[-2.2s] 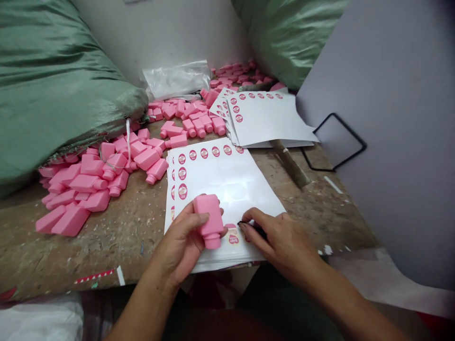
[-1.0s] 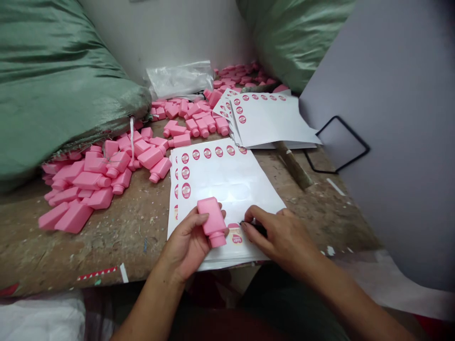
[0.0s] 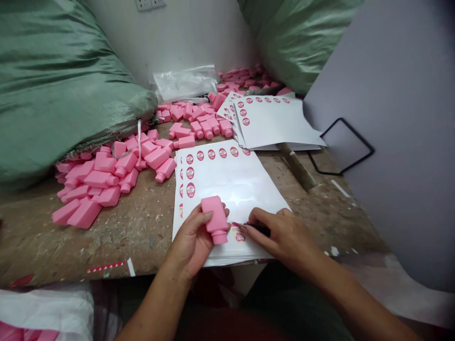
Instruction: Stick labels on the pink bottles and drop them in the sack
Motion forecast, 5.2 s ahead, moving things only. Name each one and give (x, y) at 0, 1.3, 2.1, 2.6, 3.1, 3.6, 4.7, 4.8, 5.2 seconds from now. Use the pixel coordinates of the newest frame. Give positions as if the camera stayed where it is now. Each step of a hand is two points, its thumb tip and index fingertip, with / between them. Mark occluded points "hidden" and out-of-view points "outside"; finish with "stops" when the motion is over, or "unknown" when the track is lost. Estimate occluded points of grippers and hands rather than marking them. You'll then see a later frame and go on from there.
pink bottle: (215, 219) (227, 235) hidden hidden hidden hidden hidden hidden hidden
pink bottle: (158, 157) (158, 157) (158, 157) (158, 155) (177, 201) (226, 222) (222, 218) stops
black craft knife: (259, 227) (266, 221) (298, 202) (311, 207) (285, 224) (271, 225) (270, 227) (267, 226) (297, 222)
pink and cream label: (239, 232) (229, 229) hidden hidden hidden hidden hidden hidden hidden
pink and cream label: (253, 230) (253, 230) (253, 230) (253, 230) (253, 230) (253, 230) (253, 230) (250, 231) (266, 229)
left hand: (213, 213)/(214, 201) (237, 230)/(222, 206) (67, 276)/(48, 250) (164, 161)/(156, 155) (176, 184)/(184, 178) (236, 212)/(222, 196) (227, 208)/(225, 200) stops
right hand: (246, 226)/(255, 233) (248, 212)/(256, 221) (278, 200)/(280, 198) (290, 206)/(295, 205) (267, 220)/(268, 222) (260, 220)/(262, 225) (259, 222)/(263, 228) (254, 221)/(263, 228) (268, 216)/(285, 230)

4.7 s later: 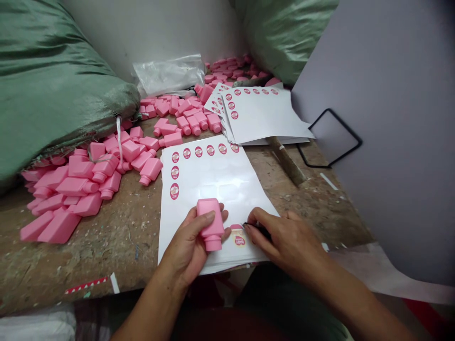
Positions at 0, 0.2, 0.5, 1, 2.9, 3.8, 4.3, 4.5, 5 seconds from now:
pink bottle: (210, 223) (212, 223) (212, 224) (219, 236) hidden hidden hidden hidden hidden
pink bottle: (60, 227) (60, 227) (60, 227) (60, 227) (55, 225) (228, 208) stops
black craft knife: (260, 228) (256, 228) (287, 225) (268, 225) (297, 214) (274, 224) (275, 222) (274, 220) (272, 221)
pink and cream label: (238, 235) (239, 236) (253, 237) (231, 242) hidden hidden hidden hidden hidden
left hand: (215, 212)/(213, 202) (215, 213)/(215, 203) (217, 213)/(214, 204) (198, 204)/(218, 205) (71, 227)/(37, 224) (235, 201)/(233, 194) stops
right hand: (248, 224)/(252, 229) (243, 223)/(253, 229) (257, 220)/(274, 233) (238, 221)/(254, 233) (275, 210)/(278, 210) (266, 221)/(265, 226) (263, 218)/(265, 224) (265, 217)/(265, 225) (261, 218)/(262, 224)

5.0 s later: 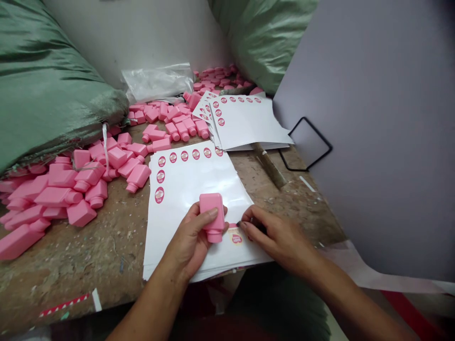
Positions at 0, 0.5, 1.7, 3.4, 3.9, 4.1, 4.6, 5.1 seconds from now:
pink bottle: (212, 216) (212, 216) (214, 219) outside hidden hidden hidden hidden
pink bottle: (20, 240) (20, 240) (20, 240) (20, 240) (20, 240) (50, 235) (143, 221) (248, 264)
black craft knife: (255, 224) (255, 225) (286, 222) (257, 217) (269, 214) (274, 213) (261, 214) (269, 227)
pink and cream label: (235, 234) (235, 234) (252, 236) hidden hidden hidden hidden hidden
left hand: (218, 209)/(216, 201) (216, 209)/(215, 203) (220, 210)/(213, 200) (41, 327)/(53, 301) unknown
right hand: (245, 222)/(247, 229) (245, 222)/(246, 227) (258, 218)/(273, 230) (230, 221)/(235, 222) unknown

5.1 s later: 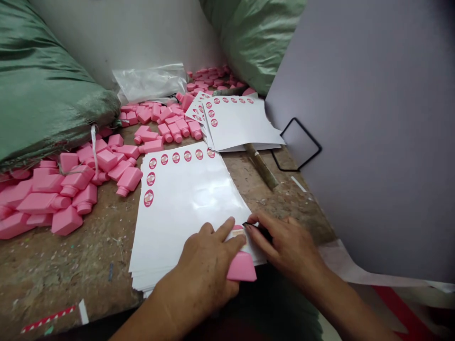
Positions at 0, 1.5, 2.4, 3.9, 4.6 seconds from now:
pink bottle: (240, 267) (242, 268) (243, 272) (220, 240) (205, 225)
black craft knife: (260, 229) (265, 225) (264, 229) (264, 225) (291, 222)
pink and cream label: (238, 232) (238, 232) (238, 232) (238, 232) (253, 226)
left hand: (231, 282)/(243, 238) (230, 280)/(246, 240) (230, 284)/(247, 242) (238, 261)/(227, 237) (217, 219)/(212, 216)
right hand: (251, 225)/(249, 227) (253, 223)/(252, 227) (251, 226)/(251, 229) (249, 222)/(252, 226) (259, 217)/(267, 227)

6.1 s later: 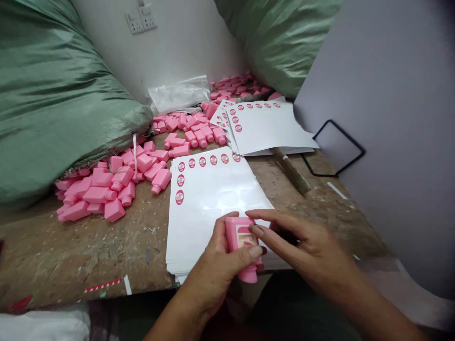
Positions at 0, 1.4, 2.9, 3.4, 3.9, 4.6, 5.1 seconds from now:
pink bottle: (161, 180) (161, 180) (161, 180) (161, 180) (161, 180) (157, 200) (160, 230)
black craft knife: (283, 233) hidden (325, 100) (301, 107) (256, 120) (236, 162) (266, 151)
white label sheet: (215, 201) (215, 201) (266, 123) (265, 126) (246, 124) (244, 125) (263, 121)
left hand: (262, 246)/(249, 219) (139, 282)/(135, 249) unknown

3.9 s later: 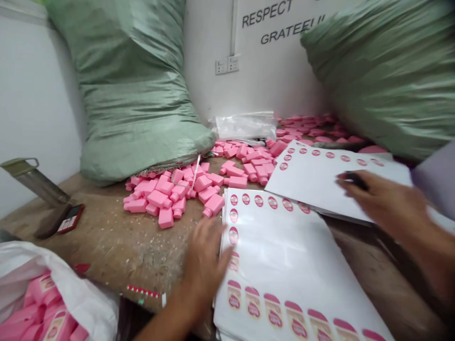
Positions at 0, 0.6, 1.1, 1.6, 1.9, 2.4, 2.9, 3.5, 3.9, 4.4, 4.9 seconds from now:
pink bottle: (214, 205) (211, 228) (212, 266) (277, 324) (258, 304) (268, 300) (269, 303) (264, 298) (280, 321) outside outside
black craft knife: (355, 180) (307, 217) (360, 221) (315, 306) (329, 315) (333, 333) (331, 330) (321, 322) outside outside outside
white label sheet: (338, 180) (336, 181) (366, 184) (371, 201) stops
pink and cream label: (274, 312) (274, 312) (274, 312) (274, 312) (274, 312) (274, 312) (274, 312) (274, 312) outside outside outside
left hand: (225, 247)/(222, 228) (215, 232)/(202, 214) (217, 271)/(205, 248) (278, 313)/(273, 291) (277, 298)/(262, 275) (273, 285)/(270, 272) (272, 289)/(270, 276) (266, 283)/(264, 272) (284, 294)/(278, 278) (273, 288)/(291, 290) outside/(299, 304)
right hand: (326, 188)/(327, 189) (306, 221)/(304, 211) (349, 224)/(353, 216) (284, 308)/(265, 280) (332, 315)/(311, 310) (319, 320)/(312, 320) (316, 318)/(312, 322) (304, 309)/(320, 328) (329, 325)/outside (316, 320)/outside (314, 322)/(332, 333)

